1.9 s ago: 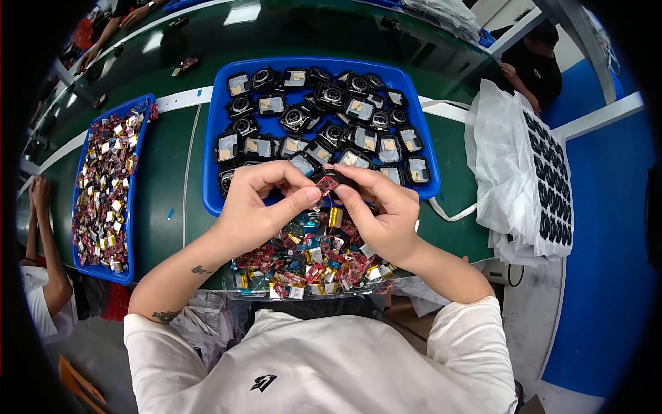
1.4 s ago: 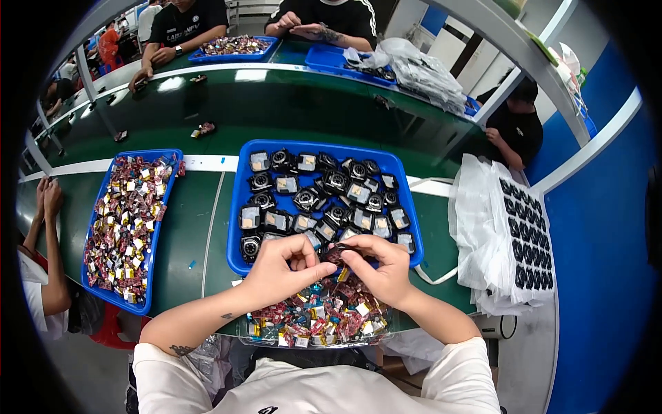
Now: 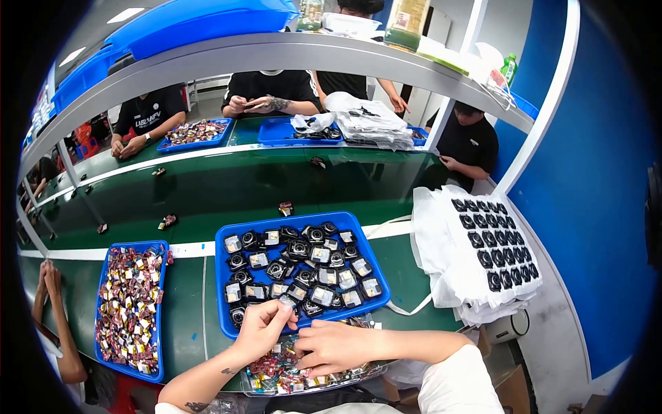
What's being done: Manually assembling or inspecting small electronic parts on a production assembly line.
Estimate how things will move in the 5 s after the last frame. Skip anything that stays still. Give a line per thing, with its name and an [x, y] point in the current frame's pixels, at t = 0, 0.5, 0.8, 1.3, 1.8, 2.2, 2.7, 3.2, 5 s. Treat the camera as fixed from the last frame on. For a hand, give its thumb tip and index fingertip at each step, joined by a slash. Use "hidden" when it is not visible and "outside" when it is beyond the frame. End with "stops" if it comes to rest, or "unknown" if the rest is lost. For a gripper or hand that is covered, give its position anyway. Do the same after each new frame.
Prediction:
red circuit board with battery: hidden [306, 349] [308, 324] [317, 315] [299, 325] [307, 325] [309, 323] [303, 327] hidden
left hand: [290, 307]/[295, 320] [294, 316]/[295, 322] [297, 328]/[297, 327] [306, 327]/[300, 314] [301, 334]/[295, 328] [299, 334]/[297, 327] [301, 336]/[312, 327] [298, 331]/[296, 325] [289, 316]/[289, 314]
right hand: [316, 380]/[302, 366] [311, 347]/[307, 344] [317, 326]/[312, 310] [316, 323]/[311, 310] [310, 330]/[303, 321] [313, 324]/[306, 316] [316, 324]/[313, 304] [313, 332]/[310, 321] [317, 346]/[312, 346]

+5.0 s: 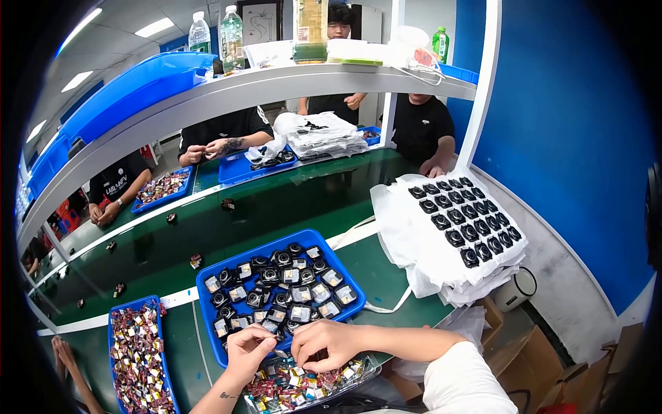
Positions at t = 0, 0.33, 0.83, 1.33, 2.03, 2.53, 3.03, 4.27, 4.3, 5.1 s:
red circuit board with battery: hidden hidden [265, 347] [247, 336] [237, 335] [245, 328] [246, 321] [244, 247] [246, 240] [237, 247]
black plastic housing: hidden hidden [304, 278] [263, 283] [241, 318] [244, 314] [248, 311] [244, 241] [246, 234] [235, 246]
left hand: [275, 341]/[274, 339] [271, 344]/[270, 346] [272, 335]/[273, 337] [253, 328]/[255, 326] [252, 324]/[252, 321] [259, 326]/[259, 317] [257, 328]/[256, 322] [263, 328]/[264, 327] [264, 328]/[265, 328] [241, 323]/[253, 346]
right hand: [307, 363]/[301, 363] [303, 372]/[308, 366] [305, 286]/[307, 273] [270, 277]/[257, 269] [261, 320]/[252, 307] [262, 314]/[258, 306] [263, 312]/[256, 303] [247, 240]/[249, 238] [248, 234]/[252, 230] [262, 337]/[265, 330]

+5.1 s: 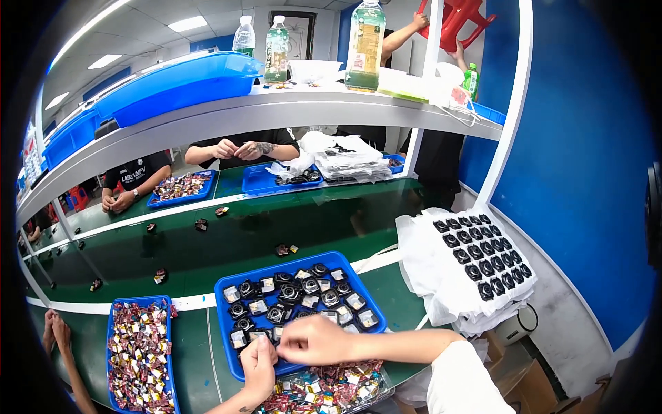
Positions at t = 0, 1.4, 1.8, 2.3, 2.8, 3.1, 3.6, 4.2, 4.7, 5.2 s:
red circuit board with battery: hidden [298, 334] [297, 343] [298, 338] [291, 339] [279, 348] [276, 348] [269, 345] [268, 346] [273, 353]
black plastic housing: hidden hidden hidden hidden hidden hidden hidden hidden [305, 329] [296, 341]
left hand: [263, 335]/[271, 358] [296, 349]/[291, 340] [291, 343]/[290, 340] [297, 353]/[290, 348] [294, 348]/[286, 344] [296, 347]/[293, 342] [293, 348]/[292, 344] [282, 343]/[281, 339] [283, 342]/[281, 339] [290, 347]/[288, 346]
right hand: [284, 350]/[286, 343] [300, 332]/[289, 316] [302, 342]/[288, 326] [300, 329]/[296, 321] [301, 330]/[291, 321] [302, 336]/[300, 332] [299, 337]/[304, 342] [313, 368]/[312, 361] [310, 339]/[289, 321] [301, 348]/[288, 335]

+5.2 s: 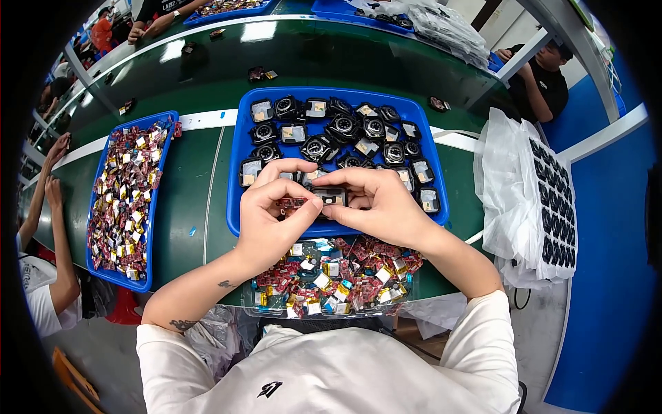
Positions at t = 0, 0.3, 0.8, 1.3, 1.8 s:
red circuit board with battery: [291, 206] [290, 206] [291, 206] [292, 206] [330, 189]
black plastic housing: [329, 197] [327, 198] [327, 198] [330, 196] [344, 181]
right hand: [331, 209]/[319, 185] [329, 213]/[316, 188] [331, 212]/[317, 187] [333, 202]/[318, 184] [348, 178]/[335, 164]

